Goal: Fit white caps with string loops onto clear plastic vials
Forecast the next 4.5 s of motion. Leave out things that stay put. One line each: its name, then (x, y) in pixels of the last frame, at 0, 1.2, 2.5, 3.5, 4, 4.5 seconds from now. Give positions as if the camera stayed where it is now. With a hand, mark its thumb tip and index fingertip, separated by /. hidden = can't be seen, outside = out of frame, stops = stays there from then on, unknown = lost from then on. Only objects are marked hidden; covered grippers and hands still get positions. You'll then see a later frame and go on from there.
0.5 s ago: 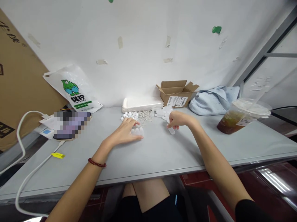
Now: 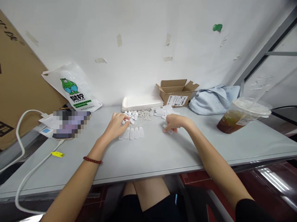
clear plastic vial: (166, 126) (161, 125) (156, 127) (154, 116) (153, 115) (151, 114)
white cap with thin tip: hidden hidden (124, 120) (147, 110) (149, 113) (149, 111)
left hand: (129, 121)/(130, 121) (128, 141)/(127, 129) (129, 123)/(125, 122) (148, 111)/(147, 111) (152, 113)/(150, 114) (152, 113)/(150, 112)
right hand: (166, 132)/(172, 132) (161, 131)/(167, 130) (157, 132)/(163, 131) (155, 120)/(156, 119) (152, 119)/(153, 118) (151, 118)/(149, 112)

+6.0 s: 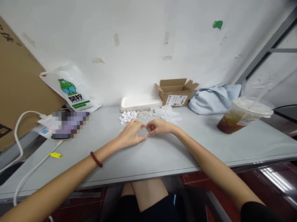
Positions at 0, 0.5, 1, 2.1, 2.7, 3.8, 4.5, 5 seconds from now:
clear plastic vial: hidden hidden hidden hidden (159, 112) (159, 108) (146, 117) (146, 117)
white cap with thin tip: hidden hidden hidden hidden hidden (133, 113) (141, 116) (144, 115)
left hand: (147, 138)/(146, 128) (134, 143)/(130, 124) (133, 142)/(127, 124) (132, 124)/(130, 123) (144, 117)/(145, 119) (132, 113)/(133, 115) (140, 117)/(141, 117) (141, 119)/(146, 117)
right hand: (149, 136)/(146, 131) (146, 141)/(143, 126) (142, 143)/(141, 123) (145, 122)/(147, 118) (160, 113)/(158, 111) (158, 109)/(156, 103) (144, 117)/(150, 116) (143, 118)/(144, 114)

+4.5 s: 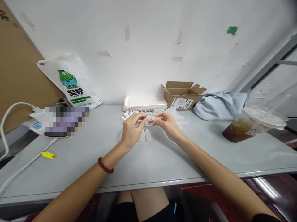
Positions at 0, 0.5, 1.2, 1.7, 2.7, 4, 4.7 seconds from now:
clear plastic vial: (151, 118) (153, 118) (152, 125) (152, 130) (152, 133) stops
white cap with thin tip: (147, 117) (151, 116) (152, 121) (151, 126) stops
left hand: (147, 118)/(148, 118) (148, 121)/(153, 119) (156, 130)/(159, 119) (157, 135)/(158, 126) (153, 139)/(153, 129) (141, 122)/(149, 123) (142, 116)/(148, 118)
right hand: (152, 119)/(157, 117) (151, 119)/(150, 115) (151, 121)/(153, 121) (151, 128)/(157, 130) (155, 132)/(155, 133) (160, 116)/(155, 114) (163, 115)/(157, 112)

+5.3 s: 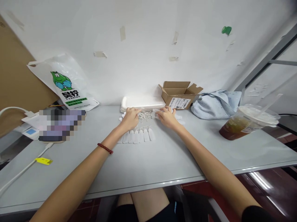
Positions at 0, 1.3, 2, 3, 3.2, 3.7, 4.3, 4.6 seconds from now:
clear plastic vial: (158, 113) (157, 112) (152, 116) (151, 119) (151, 118) (151, 117) (154, 119) (154, 120)
white cap with thin tip: hidden (143, 111) (143, 114) (146, 117) (145, 117) (147, 115) (153, 114) (153, 114)
left hand: (136, 115)/(143, 112) (142, 113)/(144, 110) (144, 115)/(144, 114) (148, 116)/(148, 118) (148, 116)/(147, 120) (147, 111)/(148, 117) (155, 124)/(154, 116) (154, 124)/(155, 114)
right hand: (159, 114)/(155, 114) (158, 114)/(160, 111) (154, 118)/(157, 115) (152, 121)/(154, 119) (152, 120)/(153, 118) (151, 119)/(150, 117) (154, 114)/(152, 117) (153, 114)/(151, 116)

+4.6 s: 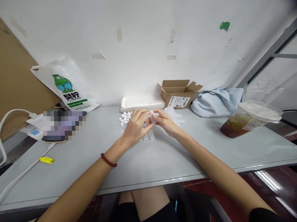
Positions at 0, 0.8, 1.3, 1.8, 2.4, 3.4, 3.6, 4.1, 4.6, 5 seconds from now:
clear plastic vial: (153, 118) (156, 129) (155, 132) stops
white cap with thin tip: (151, 113) (154, 123) (154, 126) stops
white cap with thin tip: hidden hidden hidden hidden hidden hidden (139, 111) (140, 104) (134, 112) (134, 112)
left hand: (153, 123)/(154, 113) (157, 133)/(156, 122) (156, 137)/(157, 129) (155, 138)/(156, 129) (143, 116)/(142, 113) (137, 113)/(137, 117) (137, 112)/(138, 115) (140, 104)/(141, 105) (134, 113)/(135, 113) (135, 113)/(135, 111)
right hand: (152, 113)/(150, 114) (155, 125)/(158, 129) (156, 129)/(159, 132) (155, 130)/(160, 133) (156, 126)/(164, 131) (154, 131)/(162, 135) (153, 130)/(162, 135) (155, 129)/(161, 135) (156, 129)/(161, 135) (158, 125)/(161, 131)

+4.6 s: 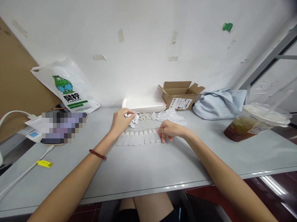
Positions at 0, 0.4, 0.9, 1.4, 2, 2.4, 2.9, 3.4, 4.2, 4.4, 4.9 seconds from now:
clear plastic vial: hidden hidden hidden hidden (154, 113) (158, 109) (146, 120) (147, 121) (148, 121) (150, 119) (157, 123)
white cap with thin tip: (135, 114) (135, 114) (137, 117) (135, 115) (132, 115) (133, 115) (140, 117) (143, 119) (146, 119) (147, 116) (156, 117)
left hand: (135, 115)/(135, 115) (136, 115)/(135, 113) (137, 117)/(139, 116) (134, 116)/(135, 117) (133, 115)/(133, 116) (135, 115)/(135, 115) (142, 116)/(141, 118) (144, 119)/(143, 119) (150, 119)/(148, 121) (150, 122)/(149, 121) (160, 129)/(161, 118)
right hand: (157, 132)/(162, 138) (159, 127)/(163, 134) (160, 119)/(156, 117) (153, 114)/(154, 114) (154, 114)/(156, 109) (157, 110)/(159, 108) (149, 122)/(143, 120) (151, 123)/(145, 120) (150, 124)/(144, 118) (152, 121)/(147, 117) (155, 120)/(154, 122)

